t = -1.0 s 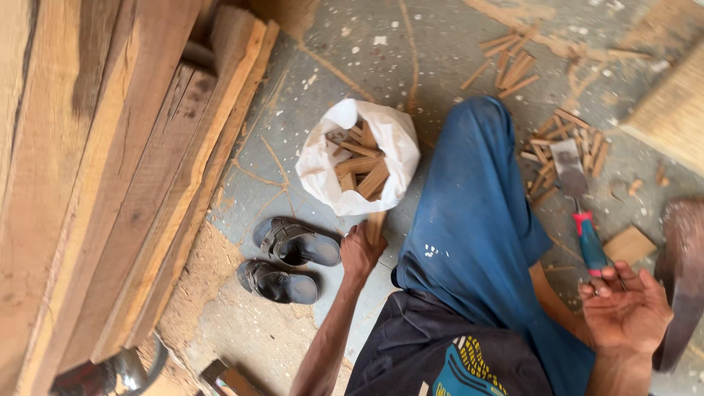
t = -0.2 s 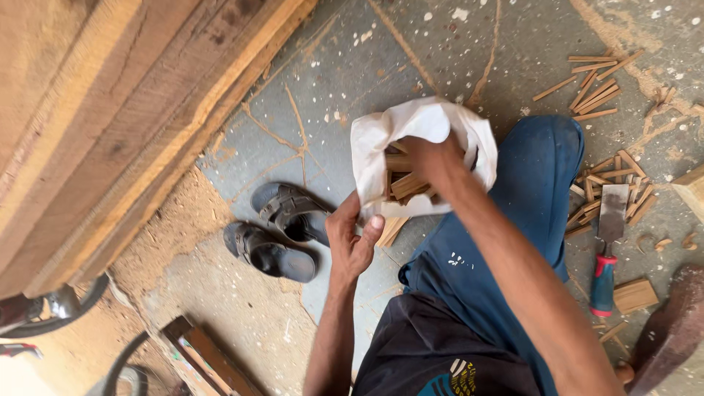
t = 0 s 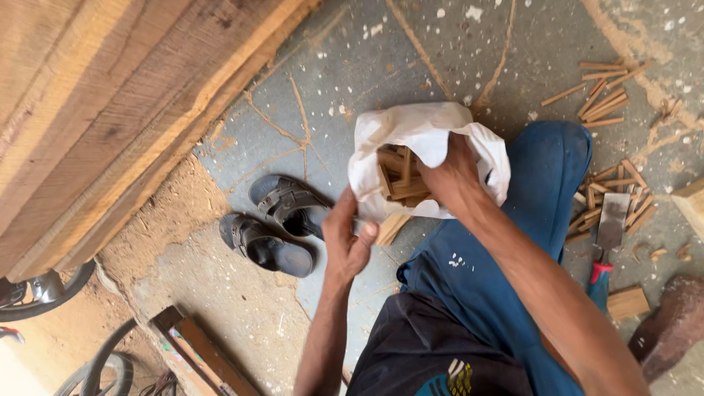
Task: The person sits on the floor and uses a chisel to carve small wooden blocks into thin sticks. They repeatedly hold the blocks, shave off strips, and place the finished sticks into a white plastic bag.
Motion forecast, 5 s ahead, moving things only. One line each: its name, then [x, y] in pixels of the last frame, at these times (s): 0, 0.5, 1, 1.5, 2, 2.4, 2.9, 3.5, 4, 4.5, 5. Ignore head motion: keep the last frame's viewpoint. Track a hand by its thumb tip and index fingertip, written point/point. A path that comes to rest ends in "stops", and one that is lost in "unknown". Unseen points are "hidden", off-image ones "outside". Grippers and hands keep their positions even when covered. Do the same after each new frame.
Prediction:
white plastic bag of wood pieces: [427, 161] [422, 170] [426, 169] [417, 172] [430, 163] [432, 161] [422, 160] [439, 169] stops
rectangular wooden block: hidden hidden hidden hidden hidden [448, 194] [502, 176] [396, 292] [408, 264] [536, 302] [585, 303]
rectangular wooden block: hidden hidden hidden hidden hidden hidden hidden [444, 188] [455, 201] [592, 316] [613, 336]
left hand: [373, 223]/[363, 178] [368, 233]/[353, 183] [363, 251]/[351, 193] [365, 250]/[350, 196] [363, 232]/[360, 182] [364, 211]/[365, 169] [351, 200]/[353, 163] [407, 271]/[412, 255] [393, 235]/[438, 232] [572, 240]/[556, 316] [624, 246]/[588, 320]
right hand: [427, 156]/[422, 147] [405, 186]/[404, 157] [425, 170]/[428, 145] [387, 197]/[387, 177] [433, 169]/[430, 148] [451, 172]/[429, 167] [521, 153]/[493, 185] [437, 201]/[440, 204] [455, 233]/[470, 216] [562, 304]/[602, 321] [587, 323]/[621, 342]

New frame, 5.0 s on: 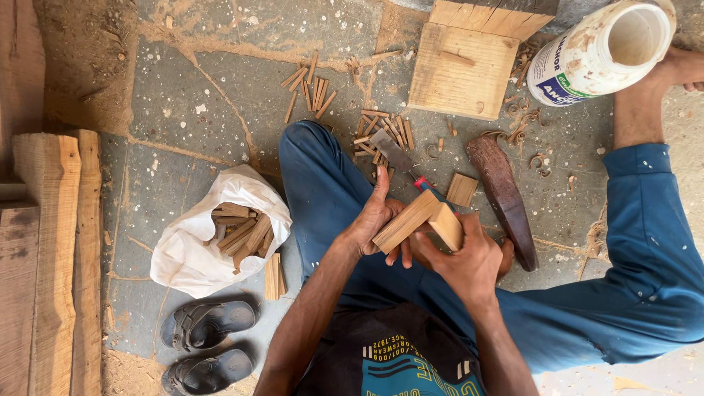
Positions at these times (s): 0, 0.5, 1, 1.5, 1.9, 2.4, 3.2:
rectangular wooden block: [405, 221] [418, 208] [310, 258] [228, 249] [247, 251] [189, 313] [176, 333]
rectangular wooden block: [445, 225] [453, 211] [324, 248] [236, 239] [229, 264] [220, 298] hidden
rectangular wooden block: hidden hidden hidden hidden [269, 253] [251, 225] [270, 236]
left hand: [375, 169]/[431, 228] [397, 181]/[441, 191] [331, 254]/[335, 244] [243, 239]/[250, 239] [214, 252]/[272, 225] [223, 274]/[178, 295] [194, 296]/[185, 289]
right hand: [423, 232]/[454, 224] [463, 214]/[449, 205] [385, 209]/[373, 214] [275, 207]/[282, 201] [270, 216]/[272, 226] [270, 220]/[272, 215] [276, 242]/[277, 236]

